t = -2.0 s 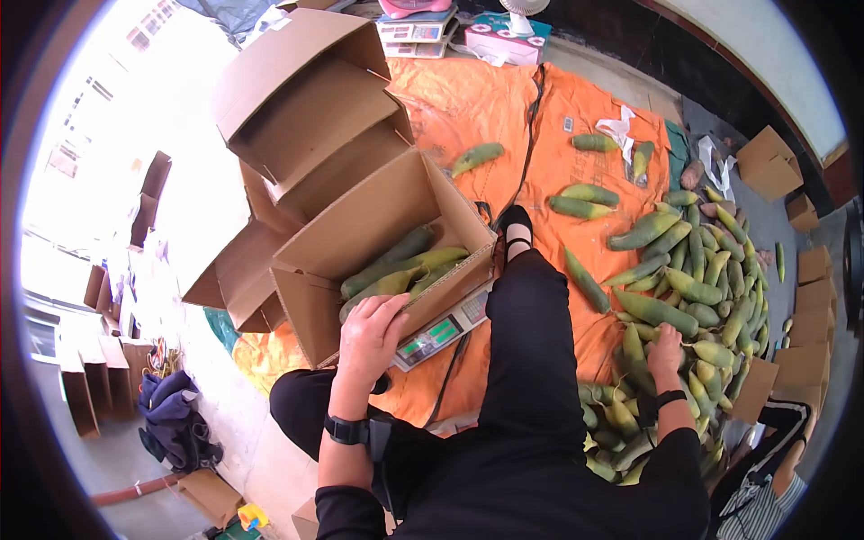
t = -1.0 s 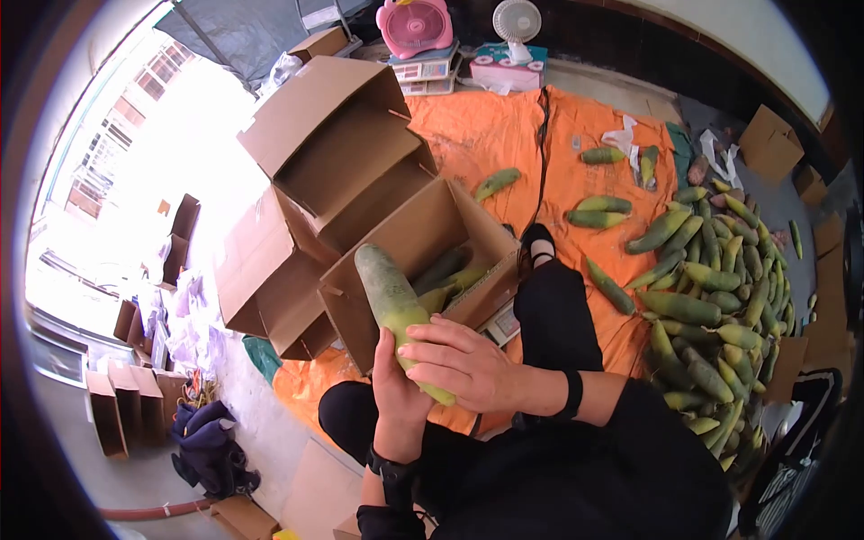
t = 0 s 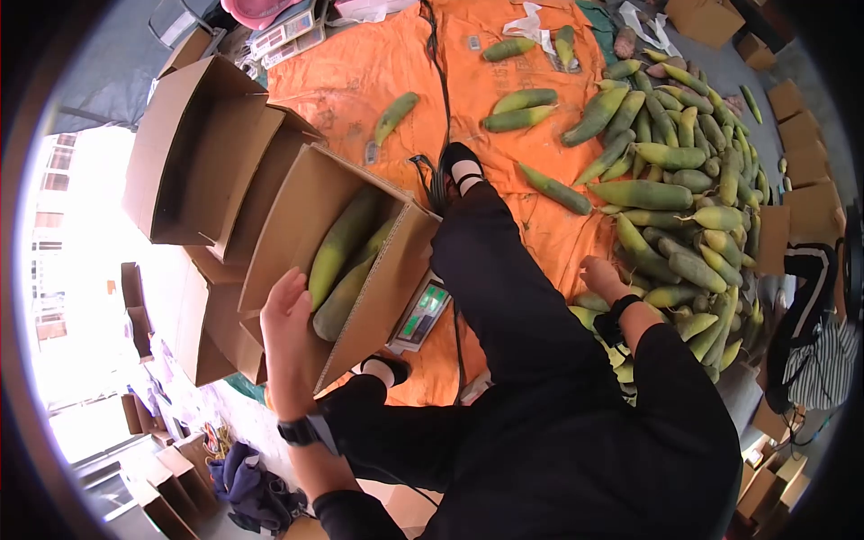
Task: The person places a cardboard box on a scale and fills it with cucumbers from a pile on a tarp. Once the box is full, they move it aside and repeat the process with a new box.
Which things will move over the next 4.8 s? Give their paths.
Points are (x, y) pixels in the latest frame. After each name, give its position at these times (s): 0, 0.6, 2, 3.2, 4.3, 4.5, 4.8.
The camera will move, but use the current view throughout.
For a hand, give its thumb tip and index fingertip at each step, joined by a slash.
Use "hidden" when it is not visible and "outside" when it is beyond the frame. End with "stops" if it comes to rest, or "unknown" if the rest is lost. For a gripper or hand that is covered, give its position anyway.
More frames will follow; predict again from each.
green-yellow cucumber: (555, 189) (555, 189) (434, 127) (357, 258) stops
left hand: (305, 297)/(293, 271) (432, 352)/(425, 321) (285, 326)/(244, 309) (311, 313)/(301, 293) (327, 335)/(321, 321) (320, 338)/(313, 325) (289, 336)/(276, 319)
right hand: (581, 276)/(582, 266) (569, 219)/(575, 188) (472, 162)/(457, 116) (589, 290)/(587, 283) (668, 276)/(664, 255) (658, 251)/(657, 225) (640, 134)/(652, 106)

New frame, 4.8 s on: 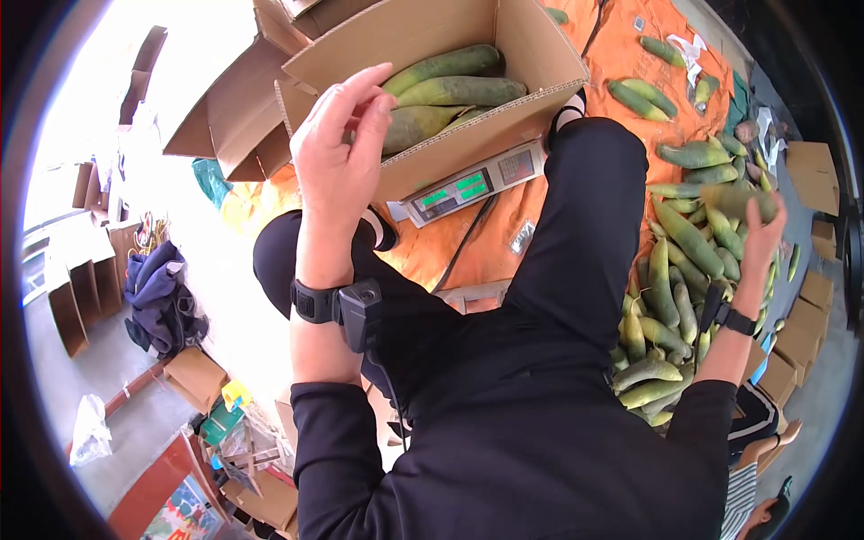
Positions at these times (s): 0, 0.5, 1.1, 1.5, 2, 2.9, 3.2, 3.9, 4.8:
green-yellow cucumber: (738, 202) (506, 50) (434, 69) stops
green-yellow cucumber: hidden hidden hidden hidden hidden hidden hidden (613, 7) (451, 103)
left hand: (381, 103)/(384, 70) (428, 109)/(381, 28) (395, 80)/(378, 37) (448, 189)/(467, 156) (471, 234)/(486, 195) (471, 260)/(466, 240) (463, 253)/(467, 242) (391, 164)/(378, 127) (450, 240)/(454, 221)
right hand: (753, 201)/(771, 192) (611, 2)/outside (675, 103)/(672, 91) (614, 248)/(609, 245) (617, 279)/(618, 280) (680, 292)/(682, 286) (702, 279)/(703, 273) (704, 40)/(696, 8) (586, 42)/(578, 31)

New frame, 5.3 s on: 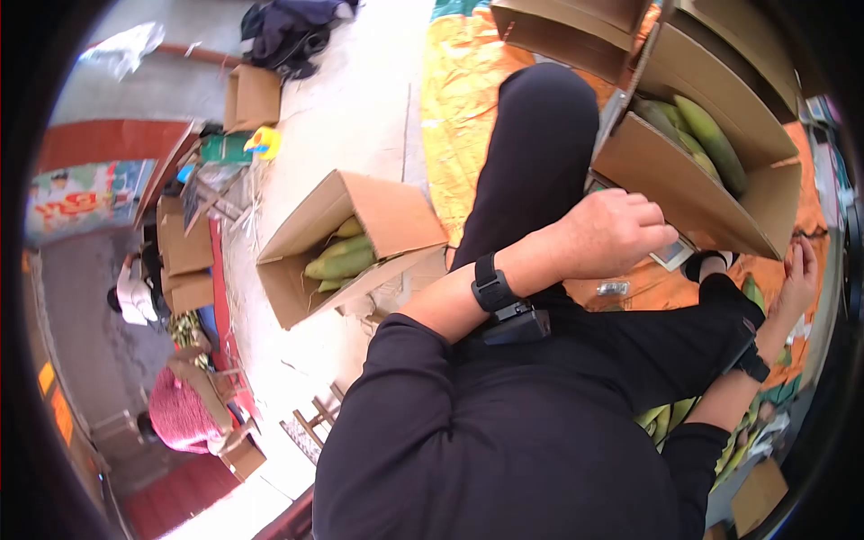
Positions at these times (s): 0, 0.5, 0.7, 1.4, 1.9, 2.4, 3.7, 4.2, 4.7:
cardboard box with cucumbers: (347, 247) (347, 247) (336, 250) (343, 323) (347, 320) (344, 333) (334, 315) (353, 331) (353, 331)
left hand: (646, 244)/(664, 234) (378, 223)/(348, 214) (384, 231)/(373, 240) (367, 402)/(361, 401) (300, 339)/(291, 341) (322, 369)/(319, 372) (411, 323)/(409, 316) (406, 333)/(403, 324) (403, 138)/(404, 140)
right hand: (800, 246)/(801, 236) (796, 239)/(797, 230) (794, 235)/(794, 226) (789, 226)/(789, 216) (789, 232)/(789, 223) (787, 230)/(787, 222) (787, 238)/(792, 231) (787, 238)/(791, 232) (801, 238)/(802, 233)

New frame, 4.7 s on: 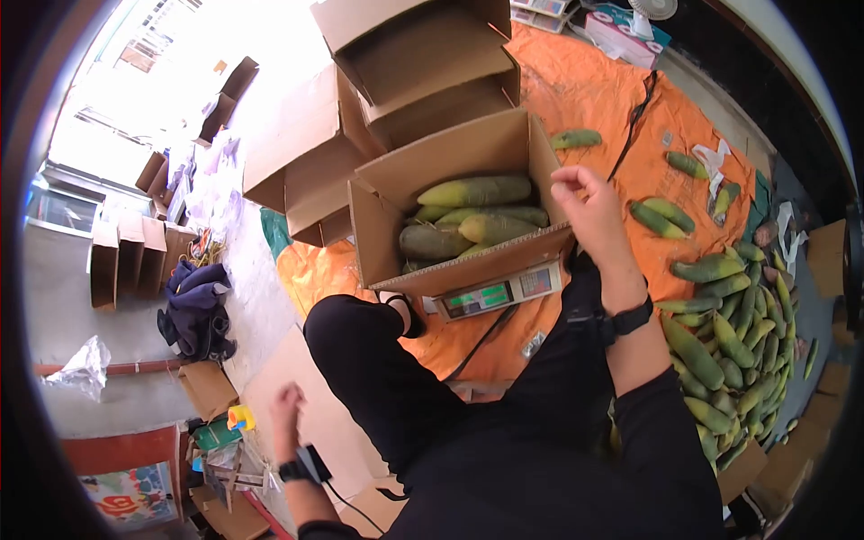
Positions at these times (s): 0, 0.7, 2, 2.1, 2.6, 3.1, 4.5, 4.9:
cardboard box with cucumbers: (459, 205) (467, 205) (271, 383) (284, 412) (334, 483) (345, 468) stops
empty cardboard box: (300, 146) (300, 146) (300, 146) (300, 146) (300, 146) (300, 146) (287, 149) (210, 207)
green-yellow cucumber: (475, 192) (475, 192) (288, 353) (304, 388) (355, 462) (351, 461) hidden hidden
green-yellow cucumber: (497, 229) (497, 229) (318, 376) (335, 408) (378, 481) (375, 481) hidden hidden
left hand: (297, 388)/(301, 387) (374, 237)/(361, 252) (236, 430)/(234, 433) (254, 456)/(251, 460) (315, 508)/(313, 512) (309, 503)/(309, 504) (268, 180)/(275, 174) (203, 280)/(201, 267)
right hand: (557, 190)/(559, 180) (542, 161)/(563, 160) (290, 335)/(298, 330) (304, 373)/(313, 371) (318, 440)/(327, 433) (320, 249)/(333, 251) (448, 233)/(451, 226) (462, 241)/(464, 231)

